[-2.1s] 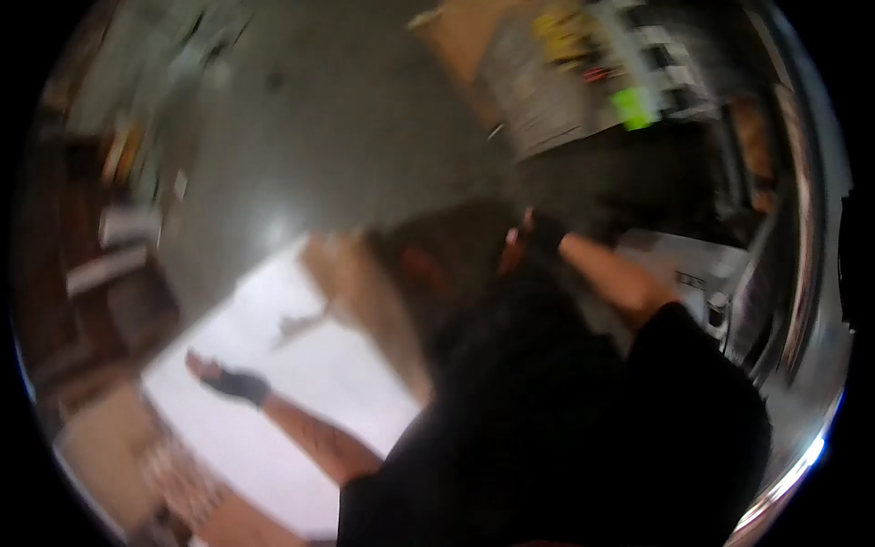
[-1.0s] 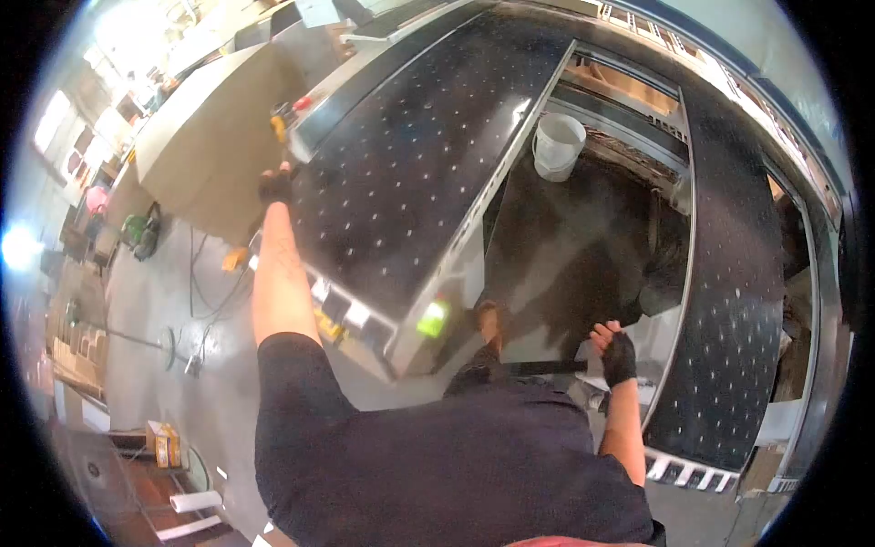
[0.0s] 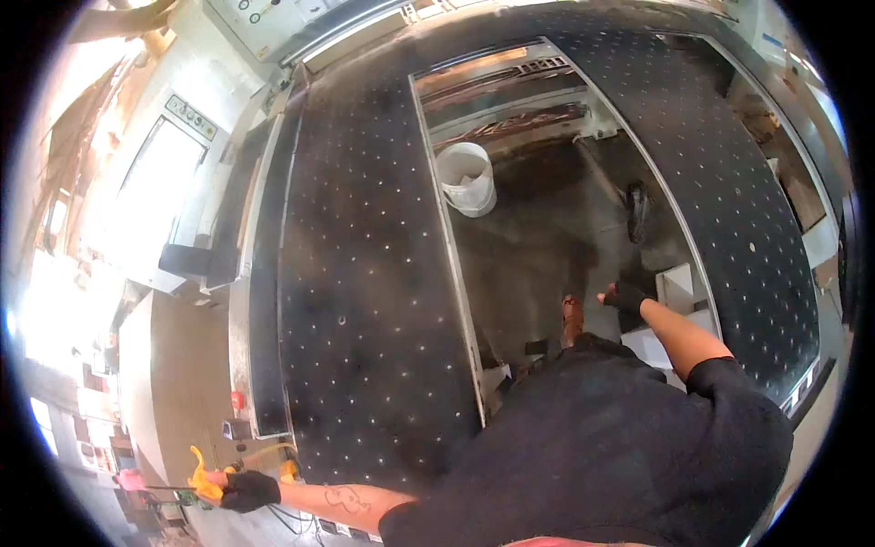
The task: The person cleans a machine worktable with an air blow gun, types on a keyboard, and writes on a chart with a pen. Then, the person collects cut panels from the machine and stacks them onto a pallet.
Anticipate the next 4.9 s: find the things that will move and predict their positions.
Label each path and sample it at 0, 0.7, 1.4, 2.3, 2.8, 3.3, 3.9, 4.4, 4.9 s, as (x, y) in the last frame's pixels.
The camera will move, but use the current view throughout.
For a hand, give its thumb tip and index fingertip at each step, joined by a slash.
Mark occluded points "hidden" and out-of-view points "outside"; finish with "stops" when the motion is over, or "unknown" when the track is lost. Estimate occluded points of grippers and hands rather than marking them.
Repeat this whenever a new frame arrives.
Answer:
yellow air blow gun: (204, 481) (305, 185) (457, 104) (286, 253) (256, 418) (226, 447) hidden hidden (240, 446)
left hand: (209, 470)/(199, 480) (309, 186)/(293, 195) (460, 119)/(444, 122) (295, 263)/(281, 267) (255, 415)/(242, 413) (202, 408)/(201, 415) (523, 301)/(495, 276) (595, 358)/(584, 345) (554, 313)/(534, 301)
right hand: (598, 298)/(610, 298) (596, 241)/(601, 251) (588, 238)/(594, 250) (583, 250)/(590, 256) (579, 267)/(585, 268) (608, 299)/(617, 298) (696, 360)/(694, 367) (681, 384)/(675, 387) (669, 349)/(666, 353)

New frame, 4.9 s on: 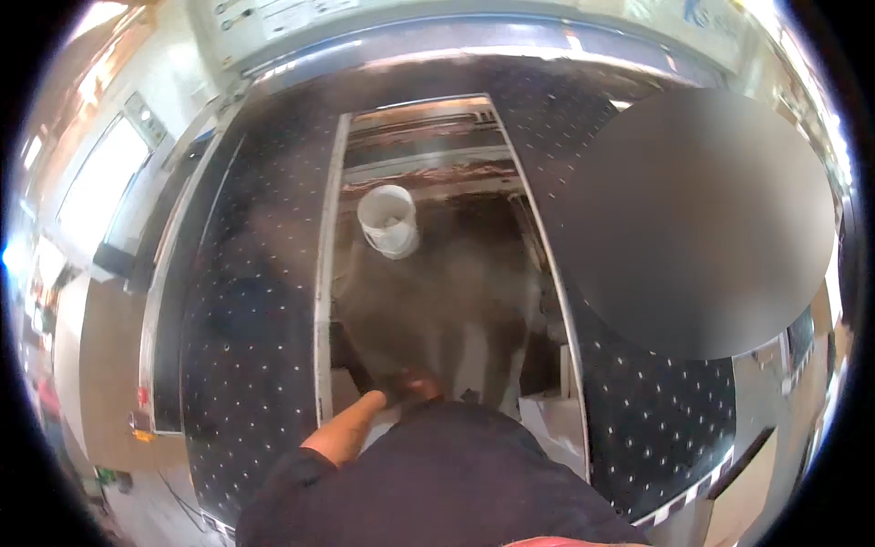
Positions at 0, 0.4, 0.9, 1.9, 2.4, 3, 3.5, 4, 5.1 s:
left hand: (420, 387)/(407, 371) (400, 333)/(395, 325) (367, 319)/(369, 325) (328, 357)/(329, 364) (311, 390)/(313, 395) (334, 413)/(337, 419) (388, 378)/(393, 385) (428, 370)/(428, 379) (421, 371)/(428, 377)
right hand: (547, 435)/(546, 437) (484, 313)/(487, 313) (350, 228)/(353, 229) (276, 278)/(267, 246) (276, 285)/(267, 252) (186, 196)/(185, 189) (145, 224)/(147, 221) (150, 203)/(153, 199) (156, 195)/(157, 190)

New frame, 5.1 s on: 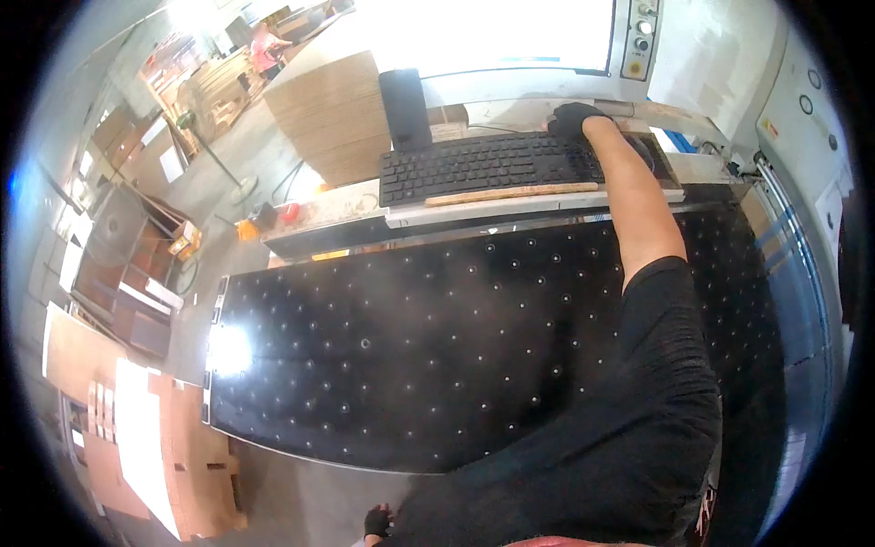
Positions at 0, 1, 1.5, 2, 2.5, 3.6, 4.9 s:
black pen: hidden hidden (544, 128) (521, 506) (754, 423) (836, 212) (836, 211)
left hand: (393, 508)/(389, 510) (388, 503)/(386, 504) (369, 506)/(372, 498) (487, 513)/(500, 471) (560, 479)/(558, 435) (585, 418)/(570, 395) (583, 401)/(565, 386)
right hand: (547, 127)/(559, 117) (549, 125)/(565, 117) (583, 135)/(589, 139) (522, 514)/(526, 508) (739, 422)/(724, 427) (833, 202)/(838, 197) (834, 196)/(839, 199)

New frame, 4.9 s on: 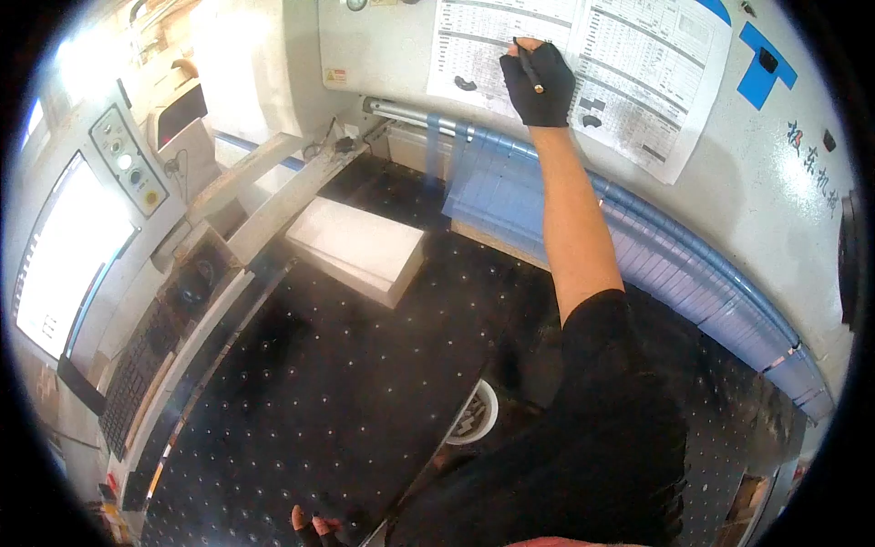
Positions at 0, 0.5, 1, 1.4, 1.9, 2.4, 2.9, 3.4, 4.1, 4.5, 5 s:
black pen: (528, 66) (526, 66) (526, 64) (532, 63) (270, 398) (248, 504) (231, 521) hidden hidden hidden hidden
stack of white cut panels: (355, 246) (355, 246) (355, 246) (355, 246) (355, 246) (355, 246) (355, 246) (355, 246) (355, 246) (355, 246) (286, 333)
left hand: (316, 519)/(303, 508) (318, 520)/(303, 509) (313, 525)/(303, 511) (311, 527)/(301, 514) (296, 515)/(266, 499) (270, 539)/(236, 516) (277, 534)/(240, 514) outside/(224, 538) outside outside/(262, 530) (304, 359)/(277, 351)
right hand: (511, 51)/(521, 46) (510, 52)/(519, 46) (509, 51)/(519, 46) (511, 50)/(521, 43) (261, 407)/(258, 406) (239, 515)/(247, 510) (222, 521)/(209, 495) (119, 318)/(129, 292) (173, 312)/(169, 279) (313, 273)/(317, 249) (334, 332)/(326, 302)

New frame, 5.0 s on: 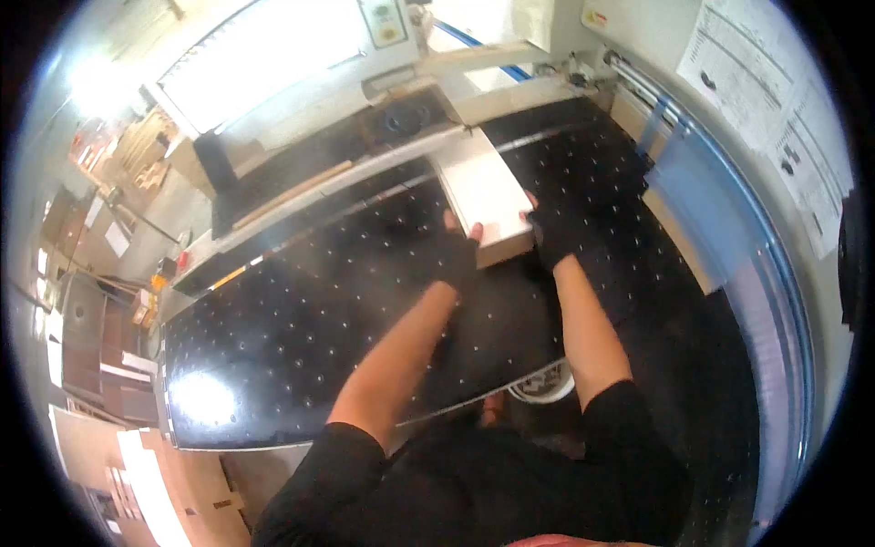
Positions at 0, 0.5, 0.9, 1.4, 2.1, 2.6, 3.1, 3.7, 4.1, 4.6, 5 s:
stack of white cut panels: (481, 191) (404, 286) (308, 386) (299, 386) (411, 350) (468, 324) (498, 299) (556, 238) (503, 303) (278, 386) (216, 355)
stack of white cut panels: (686, 237) (686, 237) (686, 237) (686, 237) (686, 237) (686, 237) (686, 237) (625, 241) (575, 291) (307, 371) (213, 341)
left hand: (473, 227)/(448, 210) (392, 343)/(369, 312) (296, 437)/(282, 406) (284, 434)/(277, 407) (384, 412)/(368, 372) (445, 388)/(424, 347) (479, 357)/(463, 320) (536, 280)/(521, 250) (480, 364)/(469, 320) (263, 438)/(270, 419) (204, 399)/(214, 387)
right hand: (519, 216)/(523, 189) (427, 344)/(442, 301) (436, 383)/(454, 356) (635, 358)/(641, 342) (727, 339)/(727, 330) (711, 292)/(715, 289) (700, 293)/(703, 285) (647, 285)/(654, 258) (600, 352)/(609, 309) (315, 427)/(342, 382) (212, 373)/(232, 342)

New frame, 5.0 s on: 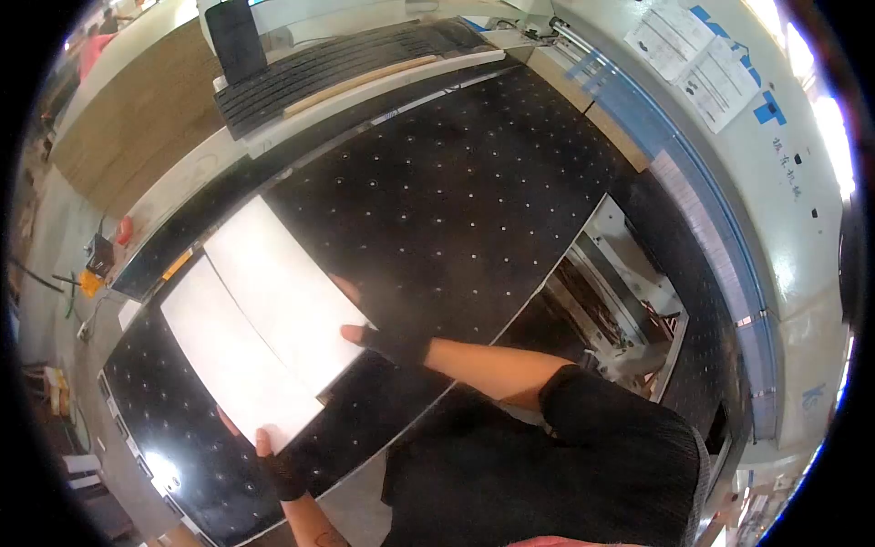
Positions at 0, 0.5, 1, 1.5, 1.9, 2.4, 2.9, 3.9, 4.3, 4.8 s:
stack of white cut panels: (238, 353) (191, 303) (172, 302) (204, 365) (255, 481) (257, 532) (257, 520) hidden hidden hidden
stack of white cut panels: (286, 295) (244, 261) (212, 257) (238, 359) (289, 518) outside outside hidden hidden hidden
left hand: (259, 435)/(251, 411) (199, 382)/(207, 361) (155, 363)/(169, 337) (213, 409)/(193, 383) outside/(249, 517) outside/(247, 540) outside unknown
right hand: (341, 334)/(337, 274) (267, 288)/(273, 237) (267, 285)/(267, 247) (327, 341)/(310, 309) (400, 449)/(380, 431) (393, 505)/(366, 484) (363, 463)/(338, 465) outside unknown

